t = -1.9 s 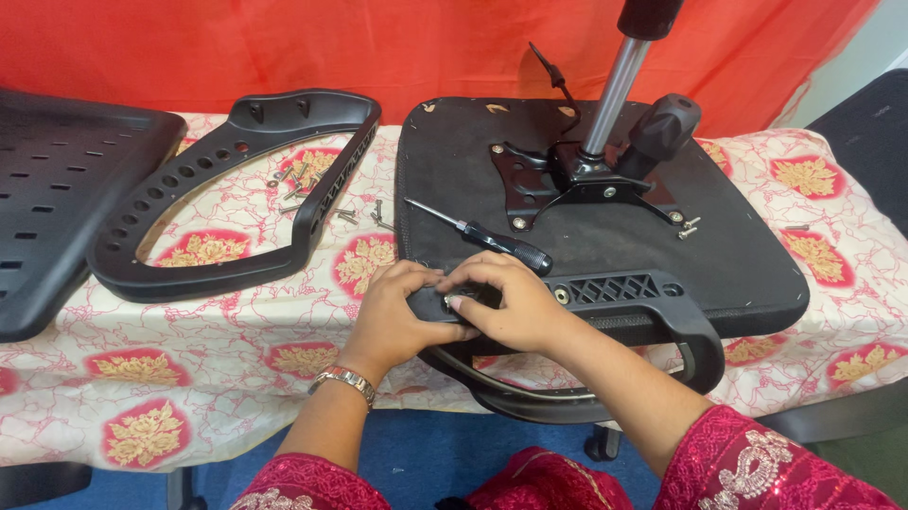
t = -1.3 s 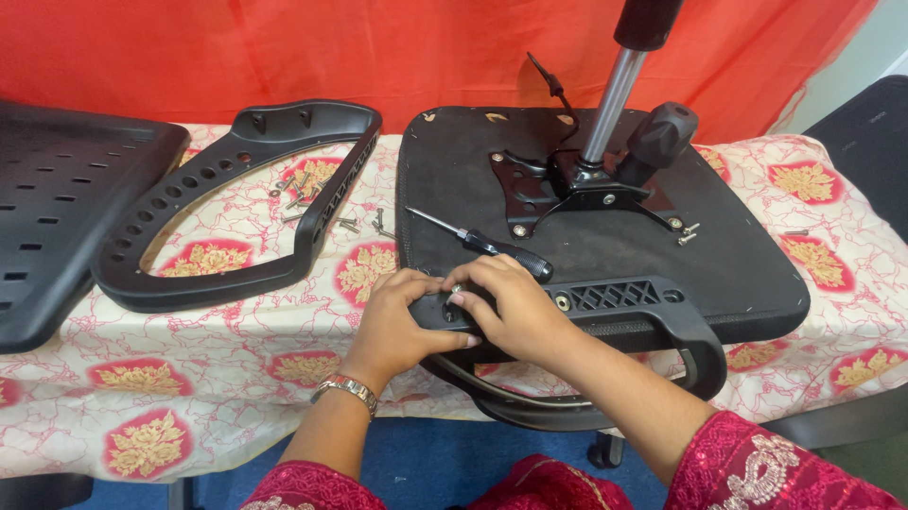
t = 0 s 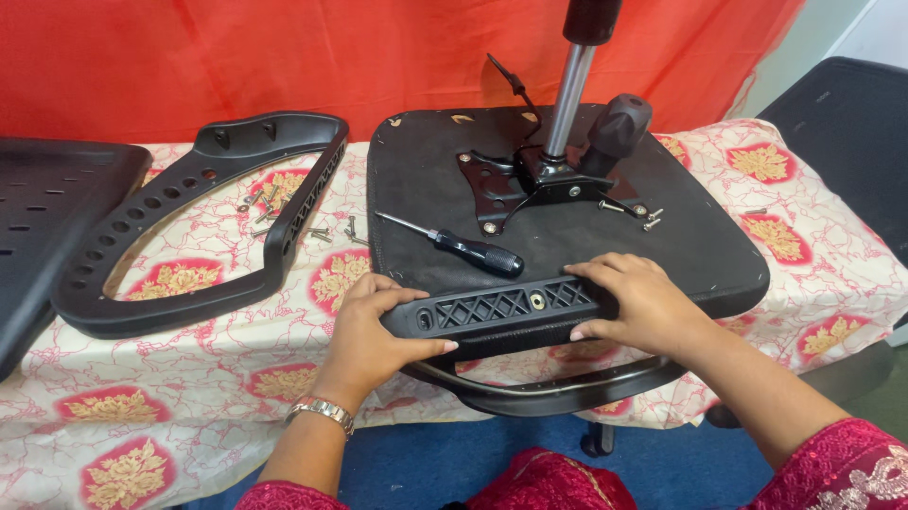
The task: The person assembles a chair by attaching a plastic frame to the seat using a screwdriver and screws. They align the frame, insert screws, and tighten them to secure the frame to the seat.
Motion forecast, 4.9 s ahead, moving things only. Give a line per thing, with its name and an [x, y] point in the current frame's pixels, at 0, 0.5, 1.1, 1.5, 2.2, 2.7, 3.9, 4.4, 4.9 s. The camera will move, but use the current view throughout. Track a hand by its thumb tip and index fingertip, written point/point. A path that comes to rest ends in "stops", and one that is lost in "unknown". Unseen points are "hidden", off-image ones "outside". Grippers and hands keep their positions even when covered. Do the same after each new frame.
black plastic armrest frame with silver trim: [539, 340] [525, 353] [470, 257] [426, 237] [336, 215] [293, 208] [254, 228] stops
black-handled screwdriver: [457, 246] [457, 246] [457, 246] [457, 246] [457, 246] [457, 246] [457, 246] [472, 251] [550, 194]
left hand: [445, 348]/[422, 299] [428, 289]/[373, 215] [355, 251]/[379, 259] [361, 272]/[319, 256] [251, 240]/[220, 226] [221, 225]/[190, 211] [324, 172]/[309, 149] [448, 248]/[452, 218] [499, 220]/[497, 208]
right hand: [580, 337]/[566, 268] [577, 319]/[572, 263] [555, 202]/[560, 177] [510, 192]/[514, 183] [420, 173]/[427, 173] [370, 169]/[375, 178] [407, 205]/[423, 198] [491, 276]/[505, 264] [560, 206]/[561, 189]

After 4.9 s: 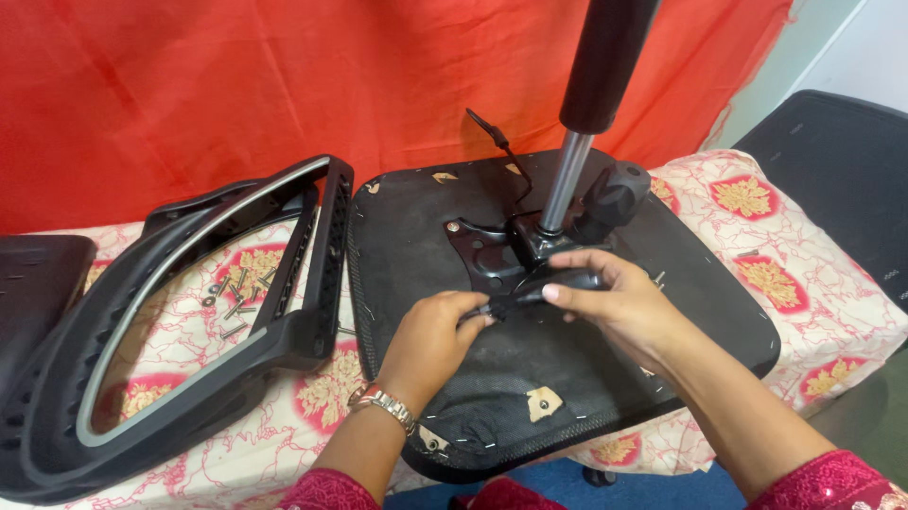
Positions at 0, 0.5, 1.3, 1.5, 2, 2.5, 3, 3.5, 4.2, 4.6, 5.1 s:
black-handled screwdriver: [546, 290] [588, 243] [546, 241] [541, 240] [515, 242] [518, 239] [501, 241] [505, 233] [516, 238] stops
left hand: [490, 318]/[485, 300] [503, 321]/[479, 285] [508, 332]/[484, 321] [508, 332]/[483, 321] [508, 329]/[483, 321] [512, 324]/[491, 299] [508, 274]/[502, 256] [519, 266]/[509, 253] [525, 281]/[492, 268] [526, 275]/[488, 266] [499, 348]/[479, 303]
right hand: [557, 293]/[553, 268] [598, 219]/[603, 215] [531, 237]/[541, 216] [525, 242]/[532, 213] [482, 235]/[495, 241] [510, 260]/[516, 208] [493, 258]/[505, 221] [495, 236]/[499, 187] [504, 249]/[512, 213] [506, 251]/[503, 214] [494, 249]/[509, 203]

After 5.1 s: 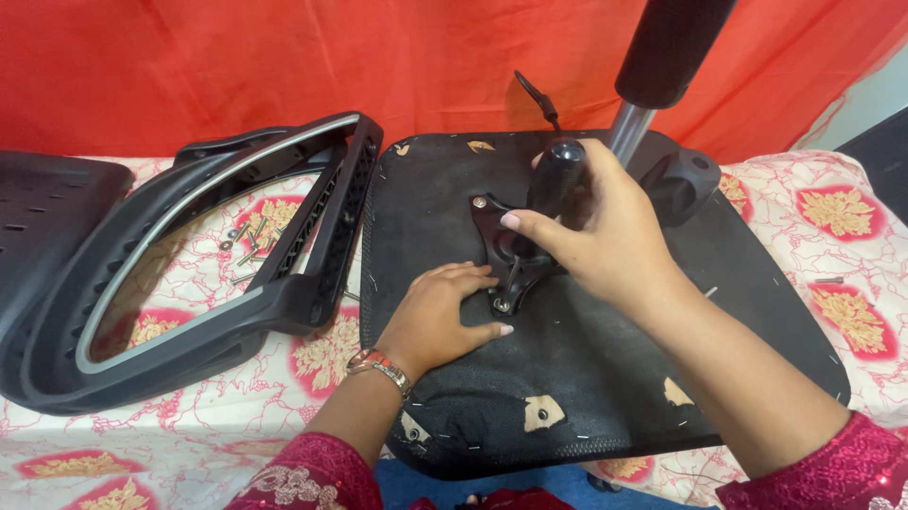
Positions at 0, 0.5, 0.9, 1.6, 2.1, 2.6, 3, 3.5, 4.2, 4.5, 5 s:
black-handled screwdriver: [539, 213] [533, 213] [537, 215] [549, 222] [529, 217] [540, 211] [530, 216] [536, 210] [531, 209] [530, 207] [521, 215]
left hand: [507, 334]/[494, 281] [505, 329]/[492, 283] [505, 327]/[492, 282] [504, 328]/[493, 283] [504, 328]/[492, 282] [505, 310]/[491, 276] [534, 247]/[542, 218] [537, 243]/[531, 226] [533, 248]/[524, 229] [533, 246]/[525, 227] [547, 261]/[532, 230]
right hand: [516, 223]/[544, 170] [515, 239]/[527, 187] [520, 245]/[534, 201] [520, 244]/[537, 208] [515, 249]/[527, 205] [515, 228]/[523, 181] [502, 222]/[501, 192] [513, 226]/[530, 176] [519, 217]/[526, 169] [522, 203]/[516, 148] [507, 217]/[509, 163]

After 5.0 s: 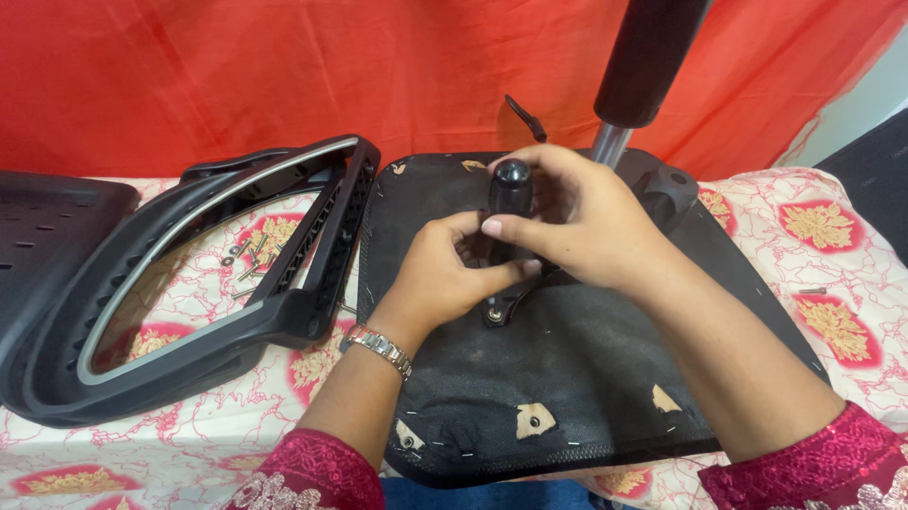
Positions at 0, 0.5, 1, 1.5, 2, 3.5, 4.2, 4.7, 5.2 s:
black-handled screwdriver: [505, 227] [516, 217] [516, 218] [518, 214] [513, 214] [521, 212] stops
left hand: [531, 270]/[517, 241] [529, 258]/[509, 243] [537, 253]/[523, 236] [530, 257]/[502, 239] [529, 251]/[521, 238] [531, 259]/[501, 248] [526, 260]/[492, 252] [531, 252]/[518, 242] [531, 255]/[523, 232]
right hand: [490, 229]/[493, 178] [506, 226]/[503, 182] [497, 206]/[504, 148] [500, 222]/[509, 168] [500, 219]/[506, 165] [506, 223]/[511, 179] [503, 235]/[516, 189] [509, 221]/[512, 167] [506, 230]/[512, 178]

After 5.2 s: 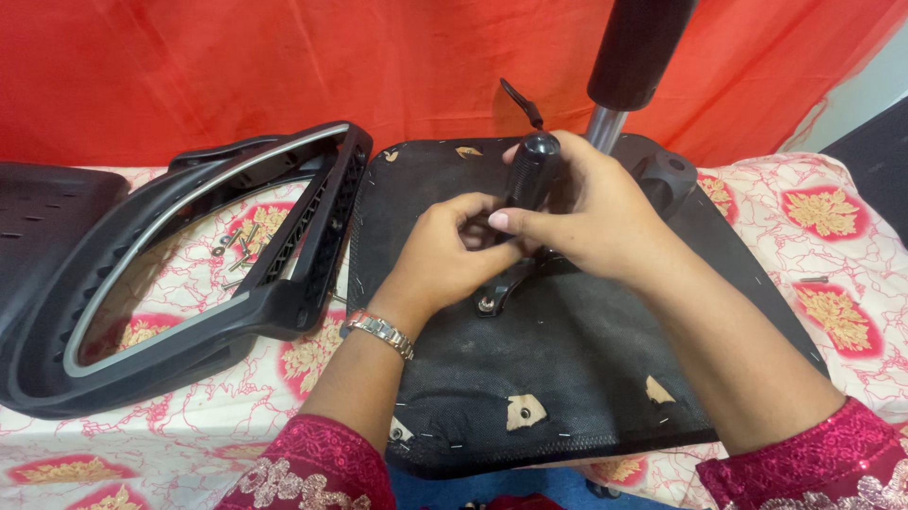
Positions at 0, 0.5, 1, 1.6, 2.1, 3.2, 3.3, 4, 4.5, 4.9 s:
black-handled screwdriver: [521, 203] [516, 203] [518, 205] [399, 207] [416, 272] [425, 278] stops
left hand: [528, 247]/[519, 224] [525, 251]/[504, 235] [523, 260]/[503, 241] [427, 220]/[424, 215] [419, 255]/[429, 268] [432, 261]/[442, 277] [432, 261]/[441, 277] [440, 269]/[445, 281] stops
right hand: [502, 222]/[508, 168] [502, 226]/[499, 168] [511, 236]/[511, 176] [486, 308]/[490, 294] [480, 322]/[488, 293] [487, 315]/[485, 292] [487, 315]/[496, 288] [485, 320]/[494, 291] [490, 309]/[486, 290] [489, 314]/[485, 290]

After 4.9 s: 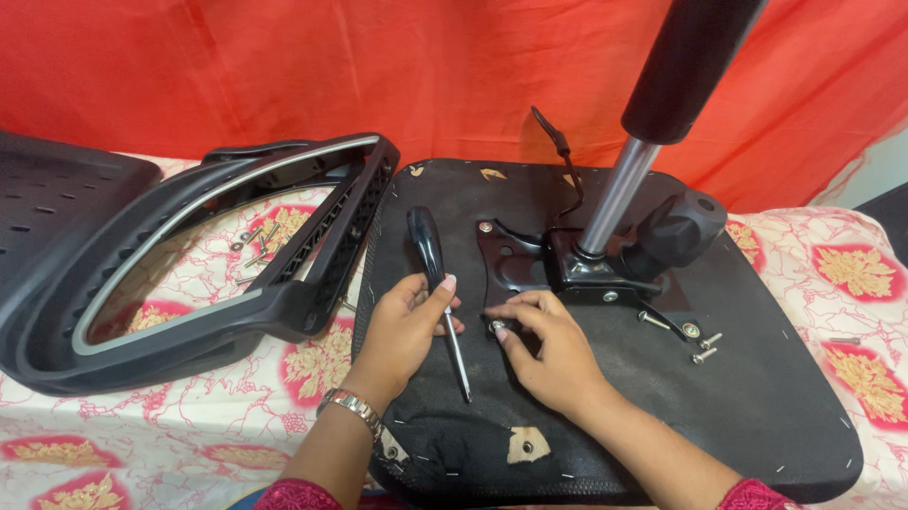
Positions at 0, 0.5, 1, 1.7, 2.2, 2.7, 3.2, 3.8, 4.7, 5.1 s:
black-handled screwdriver: [440, 292] [437, 291] [438, 293] [437, 293] [439, 292] [452, 300] [459, 293] stops
silver screw with washer: [497, 326] [497, 324] [498, 325] [496, 326] [498, 326] [510, 311] [510, 313] [494, 296] [449, 273] [309, 206]
left hand: [449, 282]/[455, 294] [447, 282]/[453, 292] [449, 283]/[454, 294] [447, 283]/[452, 294] [449, 281]/[454, 292] [475, 289]/[449, 294] [467, 284]/[440, 276] [480, 296]/[486, 293] [435, 267]/[445, 268] [299, 203]/[299, 200]
right hand: [495, 336]/[494, 311] [492, 336]/[506, 312] [498, 335]/[495, 315] [494, 334]/[494, 314] [494, 336]/[493, 317] [505, 324]/[511, 305] [507, 327]/[509, 306] [494, 312]/[497, 293] [463, 307]/[474, 275] [473, 303]/[477, 295]

